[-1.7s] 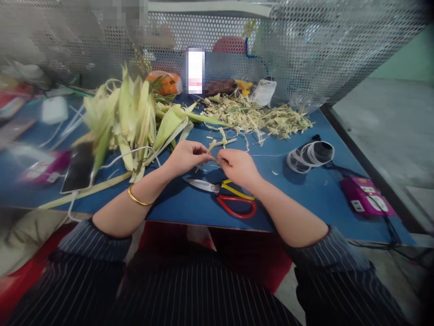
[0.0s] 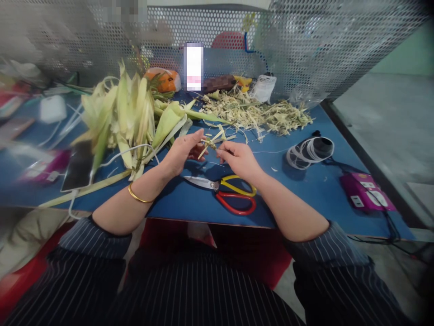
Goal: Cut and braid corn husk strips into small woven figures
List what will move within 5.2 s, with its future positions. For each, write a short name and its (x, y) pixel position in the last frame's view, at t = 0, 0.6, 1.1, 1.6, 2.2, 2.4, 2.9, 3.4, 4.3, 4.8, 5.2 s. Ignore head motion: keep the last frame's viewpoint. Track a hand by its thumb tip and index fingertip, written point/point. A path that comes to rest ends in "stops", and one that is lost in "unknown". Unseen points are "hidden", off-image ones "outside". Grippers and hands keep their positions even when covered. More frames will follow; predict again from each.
scissors with red and yellow handles: (221, 187) (221, 187) (219, 187) (221, 151) (223, 152) (223, 153) (223, 154) (229, 147) (222, 152) stops
small woven corn husk figure: (210, 145) (202, 138) (190, 126) (182, 123) (191, 133) (193, 134) (194, 134) (194, 135) (183, 122) (196, 133) (190, 131)
left hand: (206, 133)/(208, 144) (203, 135)/(205, 140) (193, 128)/(193, 131) (182, 122)/(181, 127) (195, 134)/(195, 135) (195, 135)/(195, 137) (195, 135)/(194, 137) (196, 132)/(196, 135) (179, 119)/(180, 112) (193, 131)/(191, 132) (198, 134)/(191, 131)
right hand: (218, 152)/(221, 159) (224, 157)/(227, 146) (235, 193)/(222, 183) (228, 168)/(223, 151) (221, 167)/(222, 153) (220, 167)/(223, 157) (220, 168)/(223, 160) (222, 159)/(227, 149) (216, 169)/(223, 153) (217, 167)/(223, 153) (224, 166)/(222, 156)

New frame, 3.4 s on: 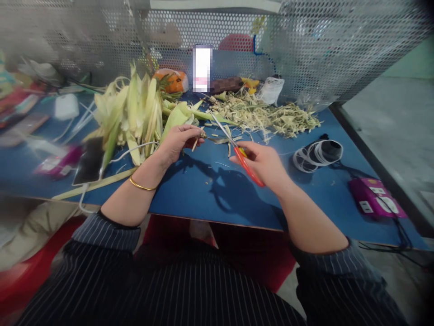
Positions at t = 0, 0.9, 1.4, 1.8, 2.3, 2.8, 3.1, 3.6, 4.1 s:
scissors with red and yellow handles: (235, 147) (229, 152) (229, 152) (230, 152) (230, 152) (229, 151) (228, 153) (232, 151) (225, 170)
small woven corn husk figure: (201, 135) (190, 122) (203, 133) (197, 131) (203, 135) (204, 137) (205, 137) (206, 138) (207, 132)
left hand: (203, 131)/(202, 135) (187, 119)/(188, 112) (200, 131)/(198, 132) (205, 134)/(199, 131) (203, 130)/(203, 132) (206, 134)/(202, 133) (207, 135)/(204, 135) (207, 134)/(204, 134) (203, 131)/(203, 131)
right hand: (228, 158)/(233, 150) (222, 169)/(229, 153) (223, 167)/(229, 153) (230, 165)/(228, 156) (224, 164)/(228, 158) (223, 167)/(227, 155) (229, 163)/(229, 161) (231, 161)/(234, 159) (235, 174)/(224, 168)

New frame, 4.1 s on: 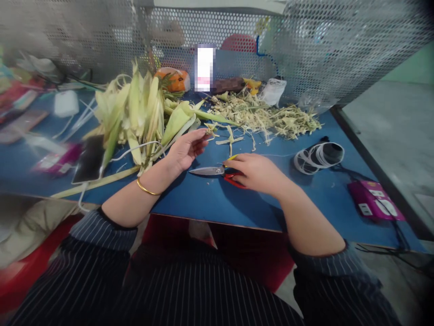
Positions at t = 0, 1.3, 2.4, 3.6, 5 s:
scissors with red and yellow handles: (227, 170) (228, 171) (226, 170) (230, 154) (242, 144)
small woven corn husk figure: (210, 132) (231, 156) (213, 138) (203, 128) (202, 127)
left hand: (206, 132)/(205, 131) (216, 133)/(226, 153) (213, 133)/(209, 135) (205, 127)/(198, 128) (202, 123)/(198, 125)
right hand: (237, 175)/(226, 169) (236, 156)/(233, 157) (245, 173)/(227, 160) (230, 158)/(224, 159) (236, 158)/(238, 144)

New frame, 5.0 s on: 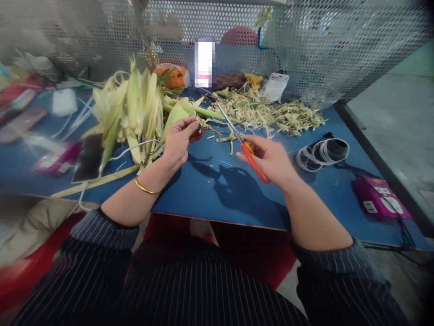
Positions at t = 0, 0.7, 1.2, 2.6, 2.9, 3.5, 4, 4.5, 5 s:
scissors with red and yellow handles: (243, 141) (222, 177) stops
small woven corn husk figure: (201, 124) (220, 149) (232, 153) (235, 158) (236, 158) (237, 156) (233, 153) (231, 152) (229, 149)
left hand: (201, 120)/(197, 121) (223, 142)/(220, 142) (230, 145)/(230, 149) (240, 157)/(232, 169) (241, 163)/(229, 169) (237, 158)/(231, 167) (236, 155)/(230, 161) (234, 155)/(229, 161) (228, 149)/(226, 154)
right hand: (236, 155)/(238, 141) (231, 153)/(233, 151) (236, 150)/(239, 153) (237, 151)/(239, 155) (236, 150)/(239, 156) (238, 150)/(242, 156) (234, 153)/(237, 155) (237, 151)/(232, 143) (241, 151)/(237, 153)

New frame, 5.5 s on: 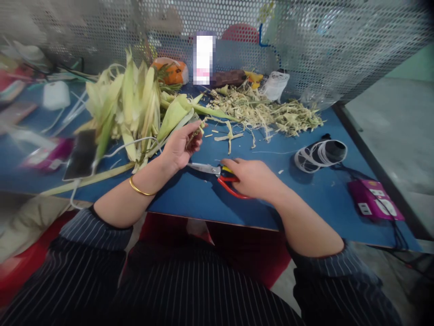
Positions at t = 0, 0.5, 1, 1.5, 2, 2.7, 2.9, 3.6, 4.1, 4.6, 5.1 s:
scissors with red and yellow handles: (222, 171) (236, 144) (230, 149) (230, 150) (232, 148) (228, 174) stops
small woven corn husk figure: (201, 127) (192, 118) (203, 134) (205, 136) (205, 135) (219, 137) (228, 146) (230, 154) (230, 157) hidden hidden
left hand: (203, 122)/(204, 127) (192, 113)/(193, 118) (205, 128)/(204, 133) (207, 128)/(205, 132) (207, 127)/(207, 129) (219, 140)/(214, 138) (229, 151)/(223, 148) (232, 159)/(229, 161) (232, 162)/(227, 166) (216, 137)/(215, 136) (218, 147)/(218, 146)
right hand: (235, 177)/(223, 163) (228, 161)/(232, 145) (221, 164)/(225, 153) (222, 163)/(227, 158) (225, 159)/(229, 154) (235, 177)/(232, 171) (233, 153)/(232, 148) (233, 152)/(233, 150) (230, 157)/(231, 156) (284, 116)/(275, 123) (237, 139)/(233, 134)

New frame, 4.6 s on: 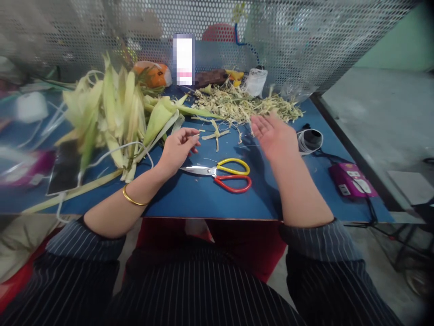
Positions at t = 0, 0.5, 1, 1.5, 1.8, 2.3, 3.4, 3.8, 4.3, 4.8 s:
cross-shaped knotted corn husk strips: (217, 135) (215, 134) (197, 133) (195, 138) (198, 144) (202, 134) (197, 137) (202, 152) (197, 144) (194, 142)
left hand: (201, 137)/(201, 136) (204, 147)/(205, 146) (181, 120)/(187, 133) (200, 134)/(203, 136) (204, 143)/(206, 144) (181, 118)/(192, 130) (203, 135)/(200, 144) (212, 156)/(204, 166) (201, 147)/(198, 159) (203, 141)/(204, 148)
right hand: (263, 112)/(256, 118) (223, 137)/(219, 132) (205, 134)/(207, 138) (206, 138)/(208, 142) (204, 140)/(209, 139) (211, 131)/(218, 131) (204, 138)/(208, 141) (203, 143)/(204, 138) (204, 145)/(203, 150) (204, 143)/(203, 147)

